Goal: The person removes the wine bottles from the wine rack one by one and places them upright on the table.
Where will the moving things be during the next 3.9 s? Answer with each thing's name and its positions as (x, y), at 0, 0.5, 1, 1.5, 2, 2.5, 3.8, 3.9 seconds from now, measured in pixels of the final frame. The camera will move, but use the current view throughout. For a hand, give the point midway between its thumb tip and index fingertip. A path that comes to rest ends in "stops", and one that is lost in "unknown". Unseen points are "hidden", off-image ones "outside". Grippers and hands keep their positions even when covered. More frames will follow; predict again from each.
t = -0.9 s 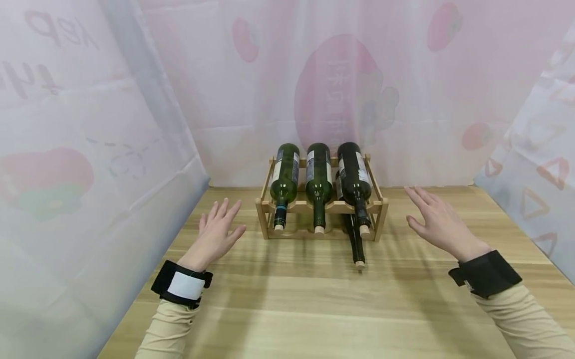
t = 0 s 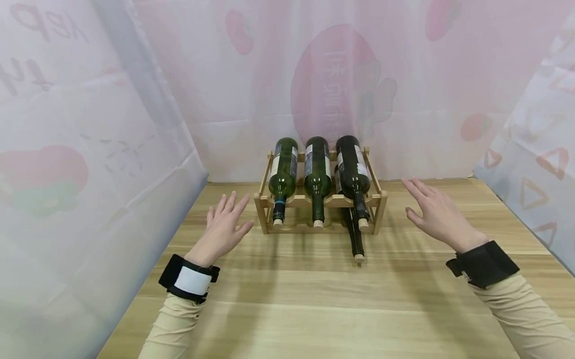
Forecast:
left hand: (244, 208) (251, 206) (261, 206) (273, 208) (281, 209) unknown
right hand: (397, 194) (396, 193) (393, 192) (390, 192) (388, 192) stops

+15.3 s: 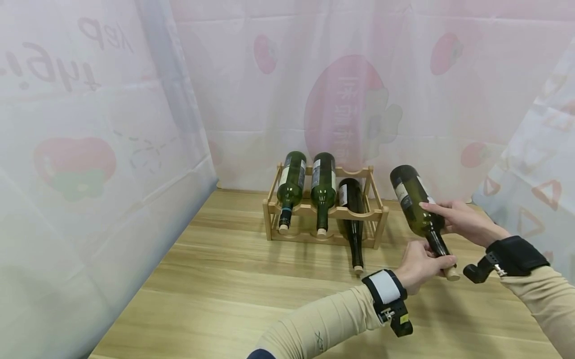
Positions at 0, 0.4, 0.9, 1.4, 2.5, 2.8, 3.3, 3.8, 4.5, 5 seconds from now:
dark olive wine bottle: (418, 207) (420, 209) (422, 210) (424, 211) (424, 212) (428, 212) (430, 214) (436, 217) stops
left hand: (443, 257) (445, 260) (449, 262) (451, 263) (449, 260) (453, 260) (450, 264) (444, 260) (437, 248) (438, 232)

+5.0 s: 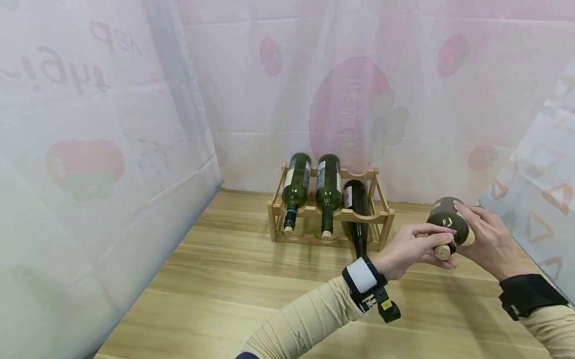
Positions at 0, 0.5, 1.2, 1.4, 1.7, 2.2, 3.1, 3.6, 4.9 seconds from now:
dark olive wine bottle: (447, 221) (452, 225) (458, 225) (459, 224) (460, 224) (464, 224) (466, 221) (471, 223) (480, 225)
left hand: (446, 236) (447, 224) (448, 217) (447, 214) (447, 211) (452, 207) (461, 200) (471, 195) (487, 181)
right hand: (446, 224) (447, 226) (451, 226) (451, 227) (451, 228) (452, 228) (454, 226) (457, 224) (468, 229)

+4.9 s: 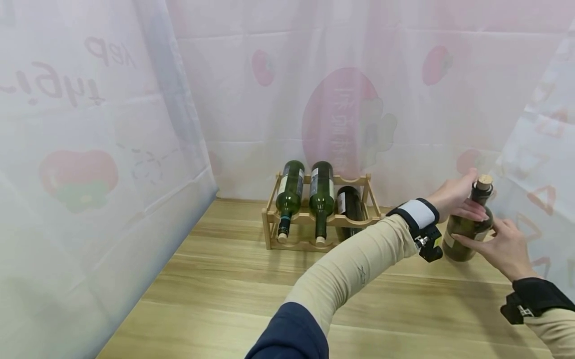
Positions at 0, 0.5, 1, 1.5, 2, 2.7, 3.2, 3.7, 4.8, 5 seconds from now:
left hand: (472, 183) (475, 183) (477, 182) (480, 180) (480, 181) (484, 188) (485, 191) unknown
right hand: (458, 230) (456, 235) (460, 240) (462, 239) (461, 236) (464, 237) (465, 236) (470, 231) (466, 246) (461, 245)

